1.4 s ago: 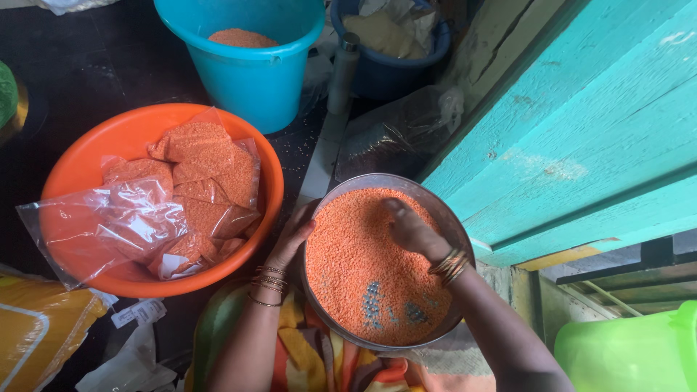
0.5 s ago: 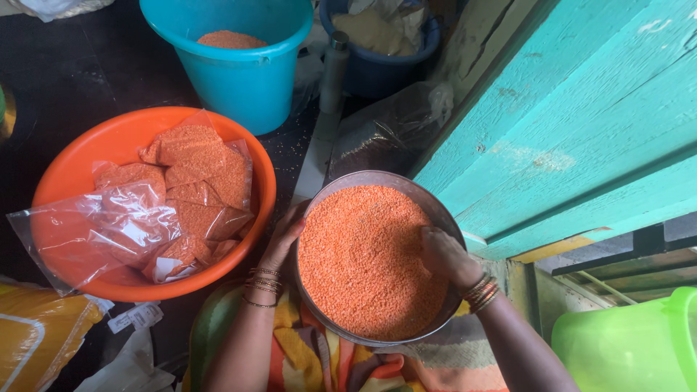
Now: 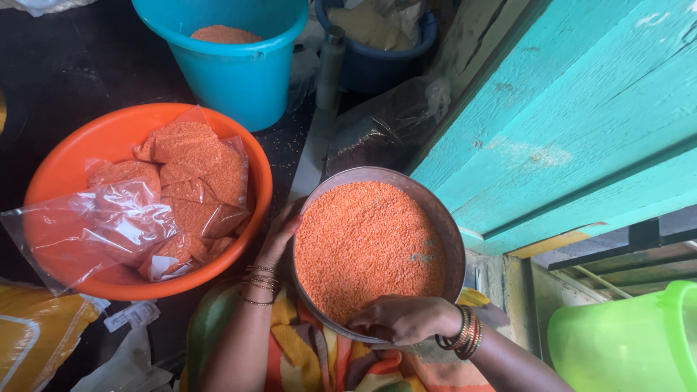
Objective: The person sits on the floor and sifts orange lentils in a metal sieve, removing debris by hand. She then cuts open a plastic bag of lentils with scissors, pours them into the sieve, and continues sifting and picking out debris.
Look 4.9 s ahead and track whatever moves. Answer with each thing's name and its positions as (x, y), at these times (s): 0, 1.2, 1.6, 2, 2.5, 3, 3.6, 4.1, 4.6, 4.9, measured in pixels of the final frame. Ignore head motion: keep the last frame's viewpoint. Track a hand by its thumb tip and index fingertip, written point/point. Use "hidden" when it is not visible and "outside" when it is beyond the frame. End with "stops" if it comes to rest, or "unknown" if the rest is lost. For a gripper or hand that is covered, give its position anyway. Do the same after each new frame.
right hand: (368, 342)/(355, 335) (393, 263)/(393, 262) (382, 247)/(382, 240) (391, 238)/(388, 235) (463, 225)/(462, 218) (380, 273)/(380, 265) (419, 259)/(416, 254) (485, 246)/(489, 231) (402, 269)/(402, 260) (395, 264)/(398, 260)

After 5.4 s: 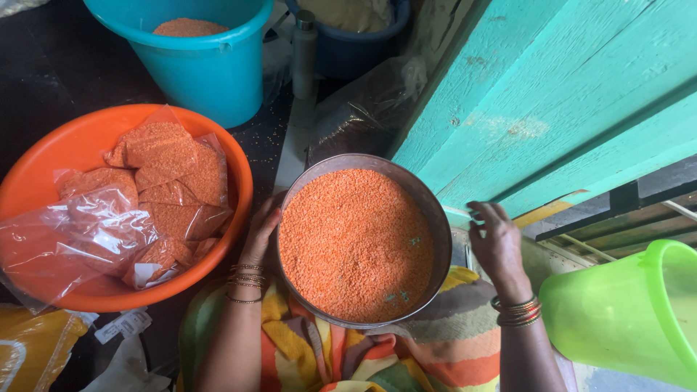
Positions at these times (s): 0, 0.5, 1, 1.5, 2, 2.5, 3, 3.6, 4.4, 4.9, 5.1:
round metal sieve: (364, 241) (362, 241) (361, 243) (363, 242) (365, 240) (372, 244) (380, 245) (359, 208) outside outside outside
left hand: (279, 209)/(291, 194) (278, 211)/(290, 195) (278, 211)/(291, 194) (278, 210)/(290, 193) (279, 209)/(290, 193) (292, 224)/(287, 205) (336, 318)/(335, 314) (340, 289)/(328, 276) outside outside (161, 16)/(154, 11)
right hand: (473, 218)/(466, 205) (435, 215)/(438, 206) (405, 226)/(405, 230) (415, 222)/(415, 221) (320, 272)/(303, 237) (430, 272)/(421, 257) (469, 279)/(464, 264) (453, 274)/(448, 261) unknown

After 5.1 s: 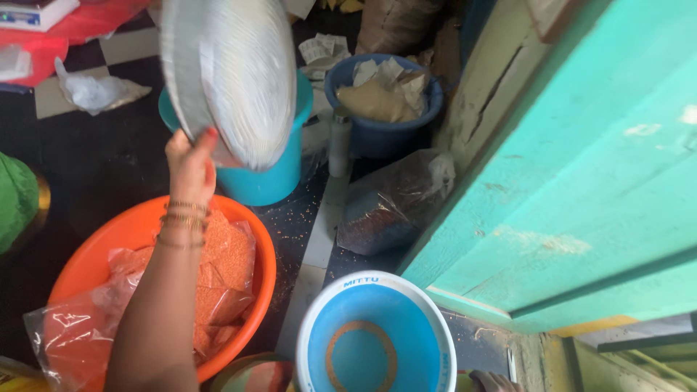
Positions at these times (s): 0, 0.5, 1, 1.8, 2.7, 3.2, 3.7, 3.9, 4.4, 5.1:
round metal sieve: (229, 78) (370, 316) (383, 350) stops
empty clear plastic bag: (82, 332) (82, 332) (82, 332) (128, 283) outside outside hidden hidden hidden hidden
clear plastic bag of lentils: (221, 234) (221, 234) (221, 234) (221, 234) (221, 234) (221, 234) (221, 234) (221, 234) (192, 224) outside
left hand: (211, 126)/(207, 119) (327, 390)/outside outside/(301, 384) (114, 333)/(114, 327) (336, 373)/(327, 343) (260, 355)/(251, 331) (204, 301)/(181, 285) (228, 263)/(206, 246) (207, 240)/(203, 239) (246, 271)/(265, 258)
right hand: (476, 380)/(476, 369) (482, 380)/(481, 371) (476, 373)/(480, 366) (476, 370)/(482, 360) outside outside (501, 391)/(505, 374) (483, 381)/(483, 372) (486, 379)/(487, 373) (454, 367)/(444, 345)

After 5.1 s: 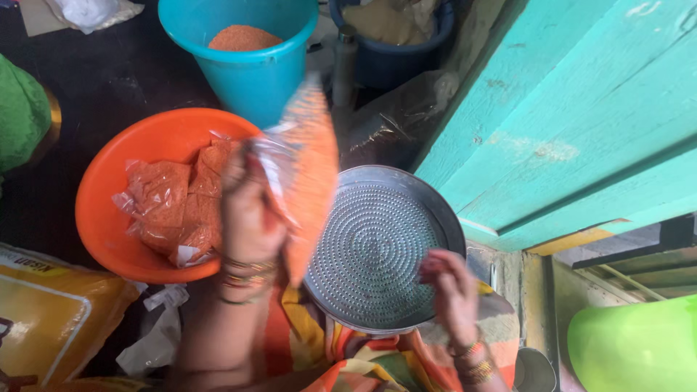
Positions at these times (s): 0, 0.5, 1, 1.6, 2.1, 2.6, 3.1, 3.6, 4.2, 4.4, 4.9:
clear plastic bag of lentils: (300, 180) (393, 245) (363, 264) (384, 279) (376, 263) (387, 249) (348, 230) (311, 241) (318, 242) (318, 242) (311, 241)
orange-handled scissors: hidden hidden hidden hidden (480, 276) (480, 276) (480, 276) (477, 290) (473, 312) (409, 320) (358, 354)
left hand: (246, 151)/(263, 143) (293, 233)/(299, 233) (355, 266)/(348, 217) (342, 222)/(333, 218) (355, 257)/(347, 239) (359, 216)/(363, 214) (324, 221)/(323, 222) (267, 227)/(270, 218) (302, 283)/(306, 282) (299, 285)/(297, 285) (295, 289)/(295, 303)
right hand: (438, 267)/(430, 251) (422, 268)/(434, 236) (392, 284)/(383, 258) (420, 283)/(423, 272) (501, 306)/(505, 304) (488, 317)/(494, 316) (492, 317)/(500, 316) (502, 311)/(509, 311) (480, 360)/(471, 321) (408, 362)/(397, 346) (379, 391)/(362, 383)

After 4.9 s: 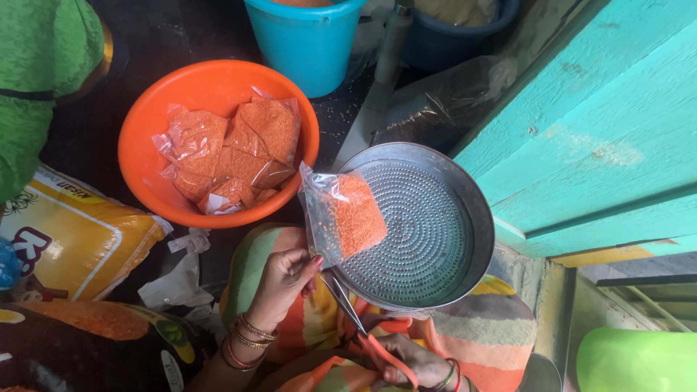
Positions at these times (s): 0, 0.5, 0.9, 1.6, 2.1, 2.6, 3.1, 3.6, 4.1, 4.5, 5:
clear plastic bag of lentils: (344, 216) (343, 218) (346, 223) (342, 224) (343, 233) (345, 236) (348, 237) (353, 240) (353, 240) (353, 240) (379, 222)
orange-handled scissors: (368, 338) (345, 325) (330, 305) (320, 297) (323, 283) (310, 270) (292, 246) (282, 223) (547, 269) (569, 305) (538, 297)
thin clear plastic strip: hidden hidden hidden hidden hidden hidden (299, 290) (326, 318) hidden hidden hidden
left hand: (318, 261)/(315, 275) (314, 264)/(308, 272) (323, 271)/(321, 278) (320, 278)/(324, 274) (324, 291)/(324, 292) (316, 308)/(318, 311) (298, 339)/(283, 337) (293, 391)/(277, 386) (270, 278)/(244, 279) (328, 293)/(345, 240) (398, 230)/(401, 230)
right hand: (388, 378)/(369, 366) (352, 362)/(337, 344) (333, 338)/(318, 335) (332, 330)/(317, 332) (335, 311)/(315, 318) (330, 294)/(313, 294) (326, 266)/(298, 272) (319, 243)/(291, 243) (510, 282)/(506, 270) (542, 321)/(560, 329) (540, 306)/(550, 298)

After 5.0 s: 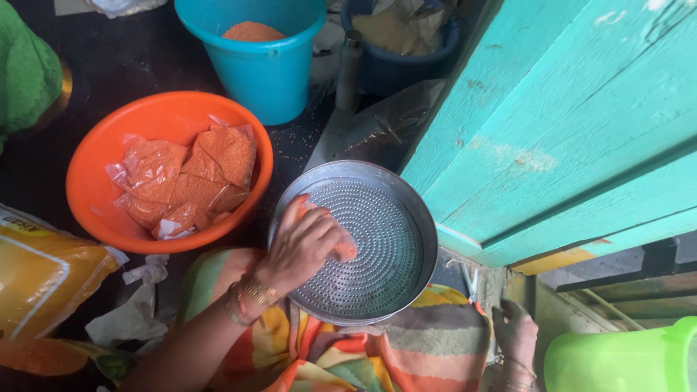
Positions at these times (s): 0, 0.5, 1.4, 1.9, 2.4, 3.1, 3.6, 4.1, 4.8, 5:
clear plastic bag of lentils: (325, 231) (403, 255) (355, 259) (384, 267) (391, 251) (398, 253) (400, 252) (430, 242) (446, 250) (501, 240)
left hand: (335, 235)/(338, 235) (374, 206)/(377, 220) (350, 283)/(341, 216) (352, 240)/(348, 233) (351, 233)/(350, 207) (345, 229)/(345, 221) (333, 227)/(341, 212) (316, 245)/(321, 233) (312, 254)/(314, 248) (310, 256)/(309, 249)
right hand: (495, 307)/(504, 299) (406, 302)/(415, 261) (376, 280)/(364, 256) (423, 273)/(435, 238) (454, 258)/(455, 248) (461, 242)/(463, 238) (456, 243)/(464, 237) (485, 247)/(492, 243) (512, 252)/(517, 254) (579, 274)/(587, 274)

